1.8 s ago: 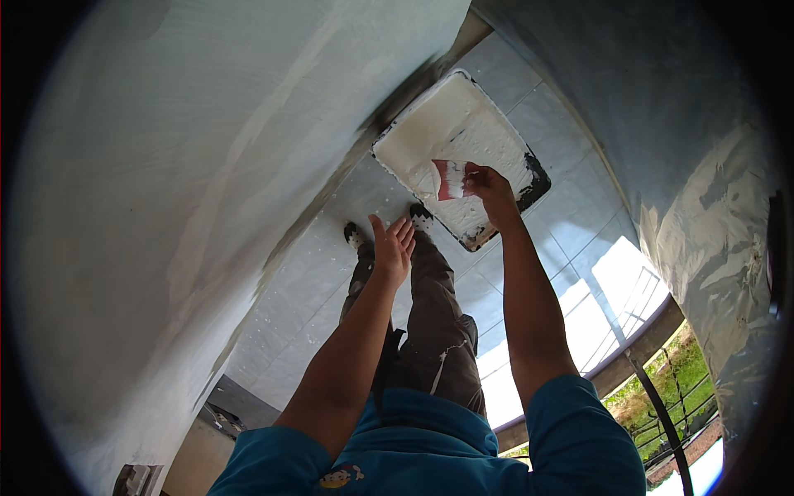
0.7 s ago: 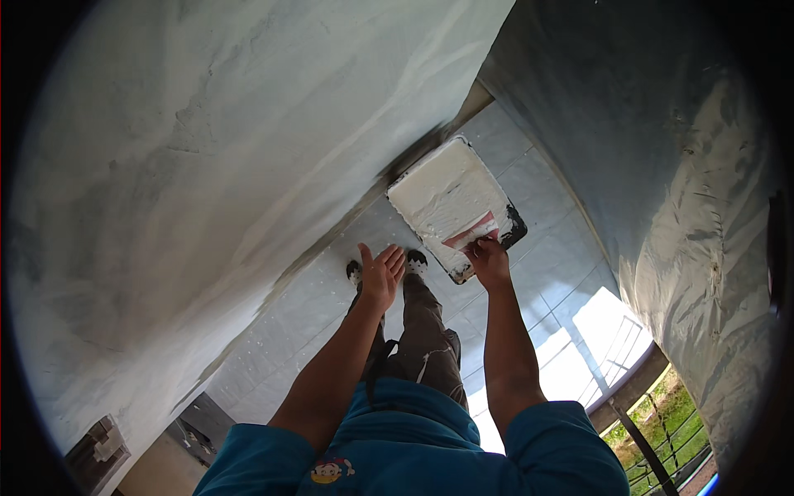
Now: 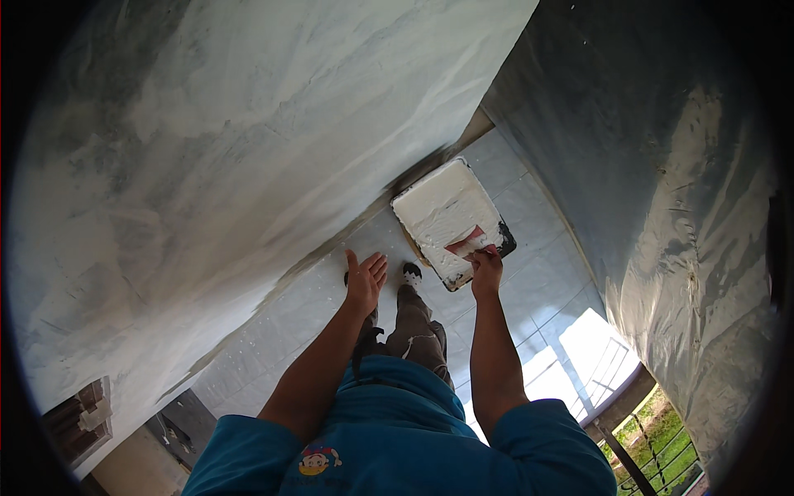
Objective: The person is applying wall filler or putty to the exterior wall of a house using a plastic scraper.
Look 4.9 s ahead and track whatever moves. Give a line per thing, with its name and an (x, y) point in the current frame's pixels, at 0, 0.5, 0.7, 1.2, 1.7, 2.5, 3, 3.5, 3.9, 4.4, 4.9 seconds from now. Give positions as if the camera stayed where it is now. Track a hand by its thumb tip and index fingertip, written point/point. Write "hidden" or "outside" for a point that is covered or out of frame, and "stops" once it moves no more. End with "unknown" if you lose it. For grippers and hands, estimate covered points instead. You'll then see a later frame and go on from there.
red plastic putty scraper: (469, 244) (498, 235) (487, 214) (158, 320) (89, 379) (130, 369) (110, 359) (80, 353) (140, 379) hidden (100, 368)
left hand: (345, 250)/(379, 254) (341, 241)/(386, 239) (296, 268)/(345, 248) (131, 422)/(113, 367) (109, 402)/(103, 352) (102, 391)/(108, 347) stops
right hand: (476, 253)/(479, 248) (504, 248)/(507, 230) (495, 230)/(497, 214) (184, 350)/(158, 305) (111, 401)/(90, 378) (148, 379)/(124, 372) (132, 370)/(106, 364) (111, 371)/(85, 368) (156, 384)/(136, 378) unknown

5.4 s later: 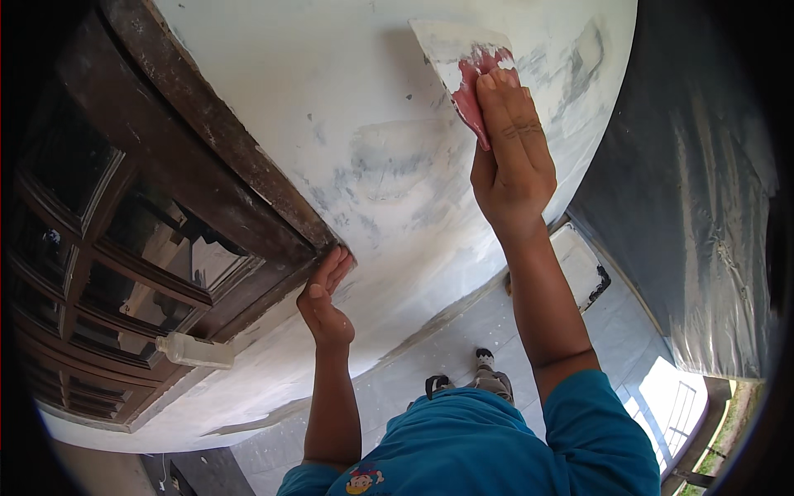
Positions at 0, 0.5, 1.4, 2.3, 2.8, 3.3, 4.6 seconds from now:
red plastic putty scraper: (468, 68) (421, 166) (524, 249) (575, 290) (558, 284) (557, 269) (556, 285)
right hand: (484, 120)/(479, 82) (437, 199)/(426, 173) (536, 273)/(536, 250) (583, 281)/(584, 283) (564, 277)/(562, 276) (556, 265)/(557, 265) (561, 279)/(558, 279)

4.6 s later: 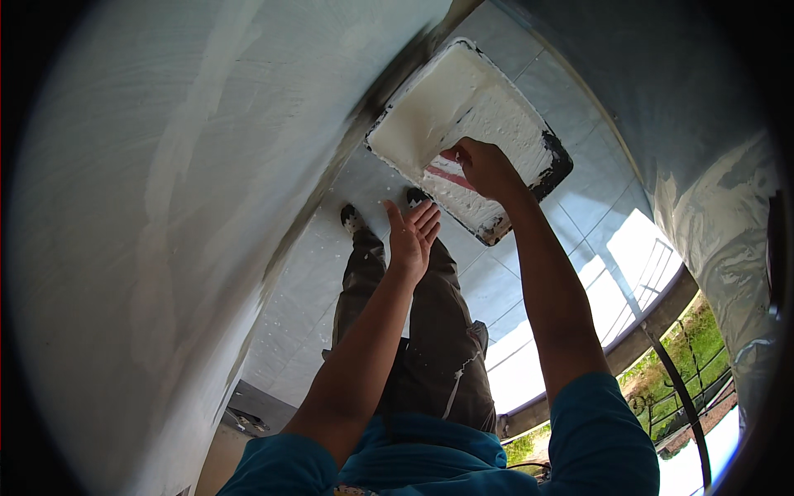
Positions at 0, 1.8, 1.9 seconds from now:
right hand: (461, 157)/(455, 153) (479, 164)/(475, 151) (480, 164)/(477, 152)

